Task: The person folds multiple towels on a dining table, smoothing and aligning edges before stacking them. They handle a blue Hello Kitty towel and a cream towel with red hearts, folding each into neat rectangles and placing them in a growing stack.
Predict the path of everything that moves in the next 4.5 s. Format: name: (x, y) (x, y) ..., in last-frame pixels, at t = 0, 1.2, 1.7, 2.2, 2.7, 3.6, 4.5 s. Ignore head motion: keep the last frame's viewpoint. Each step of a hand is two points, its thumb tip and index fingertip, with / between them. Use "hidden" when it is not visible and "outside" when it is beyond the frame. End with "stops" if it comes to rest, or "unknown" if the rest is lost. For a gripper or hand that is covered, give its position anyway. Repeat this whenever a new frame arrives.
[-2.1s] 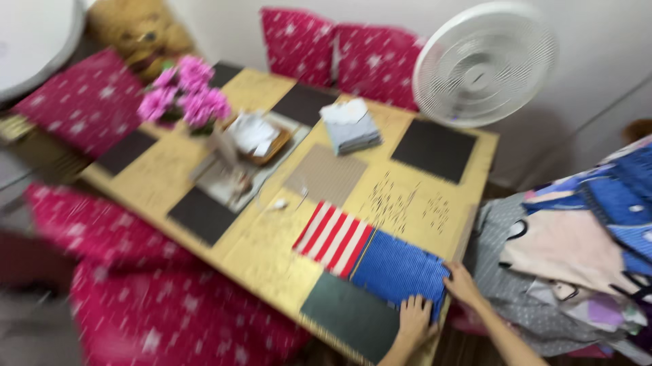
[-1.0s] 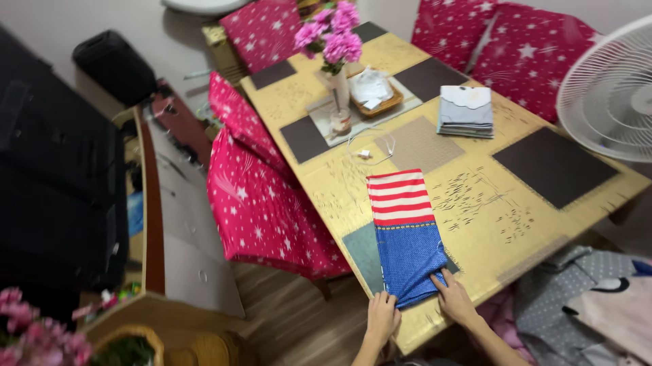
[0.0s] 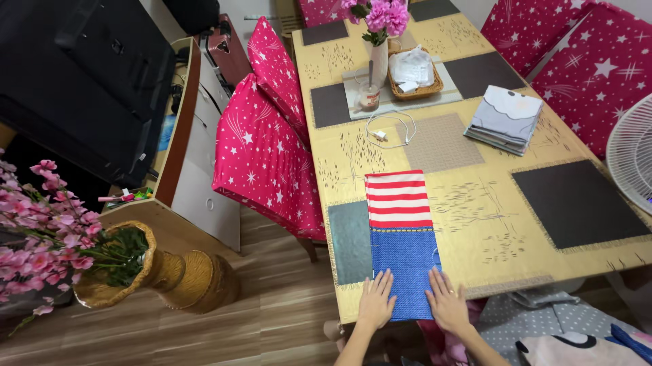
blue towel with red and white stripes: (403, 244) (406, 239) (400, 204) (400, 205) (396, 210) (396, 204) (399, 198)
left hand: (395, 297)/(389, 275) (385, 271)/(391, 269) (373, 192)/(380, 195) (377, 212)/(379, 191) (377, 220)/(382, 217) (378, 184)/(373, 186) (396, 191)/(388, 175)
right hand: (426, 293)/(430, 268) (438, 278)/(430, 269) (432, 192)/(420, 198) (429, 218)/(424, 200) (422, 223)/(411, 216) (417, 179)/(417, 182) (401, 189)/(406, 171)

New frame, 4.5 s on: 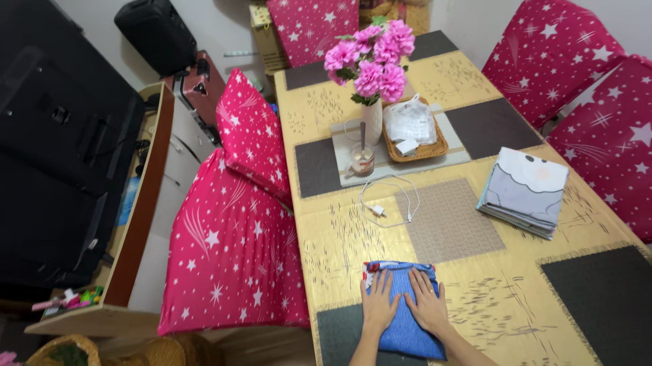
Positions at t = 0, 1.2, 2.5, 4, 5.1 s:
blue towel with red and white stripes: (403, 308) (434, 282) (486, 277) (355, 229) (337, 224)
stack of folded grey and white towels: (524, 192) (516, 196) (509, 343) (339, 294) outside
left hand: (399, 296)/(388, 273) (416, 278)/(409, 272) (464, 294)/(441, 270) (329, 251)/(333, 248) (363, 255)/(347, 239)
right hand: (405, 295)/(410, 269) (489, 219)/(484, 223) (510, 293)/(536, 267) (379, 241)/(379, 237) (398, 255)/(422, 240)

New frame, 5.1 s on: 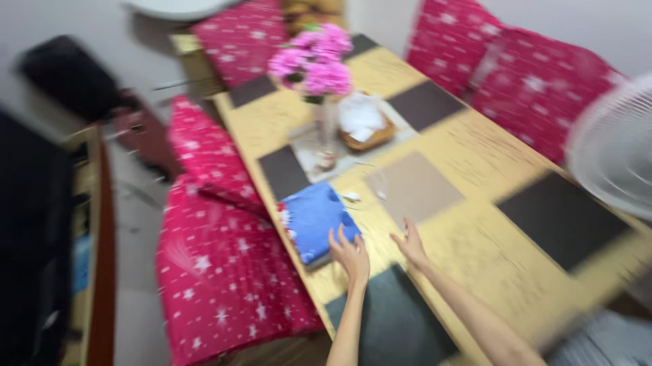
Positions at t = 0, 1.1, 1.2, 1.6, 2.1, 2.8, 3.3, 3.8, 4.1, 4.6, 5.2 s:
blue towel with Hello Kitty lettering: hidden outside outside outside outside outside outside (523, 326) (500, 327) (490, 252) (482, 243)
left hand: (358, 237)/(341, 227) outside outside outside outside outside (600, 346)/(593, 340) (463, 320)/(457, 301) (388, 261)/(394, 239) (310, 259)/(311, 244) outside/(384, 354)
right hand: (388, 231)/(404, 211) outside outside outside outside outside (616, 351)/(615, 358) (582, 255)/(581, 247) (572, 279)/(560, 257) (618, 167)/(599, 154) (625, 233)/(610, 213)

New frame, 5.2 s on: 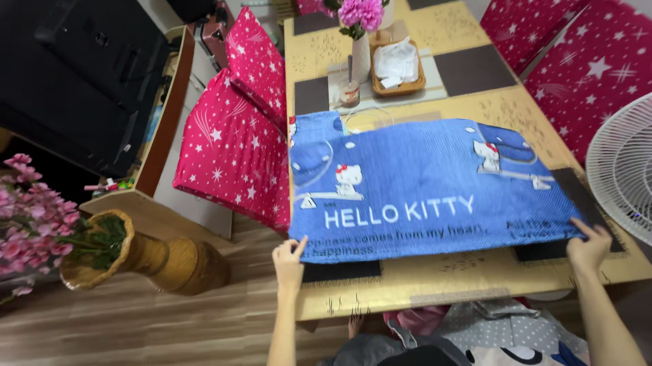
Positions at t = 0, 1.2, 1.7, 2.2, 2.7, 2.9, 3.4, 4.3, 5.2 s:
blue towel with Hello Kitty lettering: (423, 191) (429, 226) (431, 235) (430, 235) (430, 239) (428, 233) (452, 174) (424, 249) (418, 234)
left hand: (296, 258)/(305, 238) (292, 288)/(286, 286) (349, 271)/(341, 252) (360, 285)/(346, 266) (336, 310)/(332, 279) (306, 279)/(304, 273) (274, 144)/(272, 139) (283, 301)/(286, 294) (330, 198)/(335, 184)
right hand: (577, 234)/(572, 210) (583, 251)/(595, 244) (611, 284)/(643, 280) (384, 288)/(380, 267) (557, 274)/(613, 281) (580, 281)/(605, 276) outside (581, 278)/(588, 276) (498, 200)/(502, 175)

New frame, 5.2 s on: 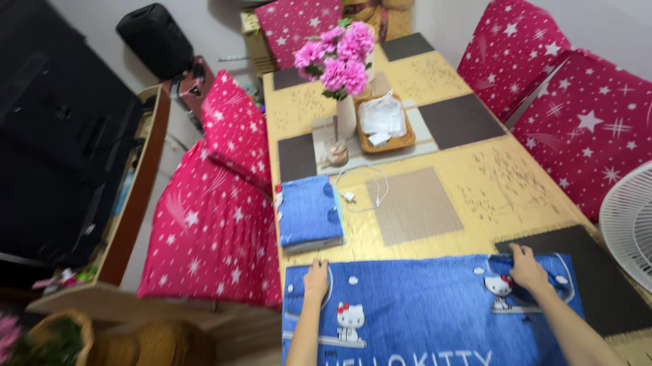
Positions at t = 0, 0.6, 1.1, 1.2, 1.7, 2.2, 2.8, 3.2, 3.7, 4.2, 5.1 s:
blue towel with Hello Kitty lettering: (428, 315) (416, 260) (418, 274) (423, 275) (421, 276) (423, 280) (426, 304) (408, 317) (410, 310) (370, 320) (363, 316)
left hand: (323, 275)/(327, 258) (346, 251)/(341, 240) (414, 327)/(409, 297) (405, 330)/(402, 300) (400, 334)/(400, 305) (407, 334)/(402, 304) (506, 357)/(487, 309) (510, 354)/(509, 337) outside/(466, 350) outside outside
right hand: (510, 268)/(509, 238) (459, 216)/(472, 194) (459, 300)/(469, 280) (454, 318)/(463, 294) (503, 309)/(505, 288) (590, 308)/(614, 306) (590, 304)/(594, 284) (510, 290)/(507, 281) (542, 257)/(547, 250) (350, 229)/(345, 218) (416, 345)/(443, 317)

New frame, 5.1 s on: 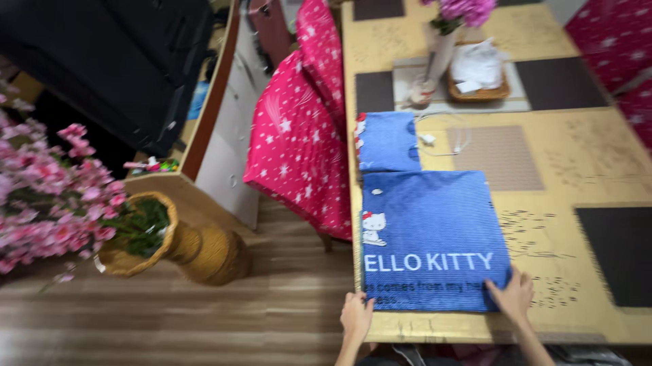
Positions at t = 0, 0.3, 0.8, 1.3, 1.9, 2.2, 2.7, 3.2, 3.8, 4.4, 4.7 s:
blue towel with Hello Kitty lettering: (433, 240) (432, 239) (434, 253) (438, 263) (437, 258) (437, 257) (439, 250) (432, 242) (427, 231) stops
left hand: (373, 299)/(366, 297) (369, 288)/(364, 290) (365, 307)/(361, 308) (382, 303)/(379, 291) (396, 276)/(386, 255) (415, 273)/(413, 252) (391, 255)/(381, 235) (390, 255)/(380, 234) (391, 250)/(380, 226) (384, 194)/(378, 179) (369, 192)/(363, 184)
right hand: (483, 272)/(515, 254) (503, 303)/(520, 276) (524, 321)/(524, 311) (511, 315)/(512, 298) (460, 283)/(474, 269) (427, 269)/(431, 249) (410, 255)/(408, 237) (469, 224)/(486, 211) (456, 198)/(470, 182) (445, 190)/(453, 173) (465, 184)/(480, 167)

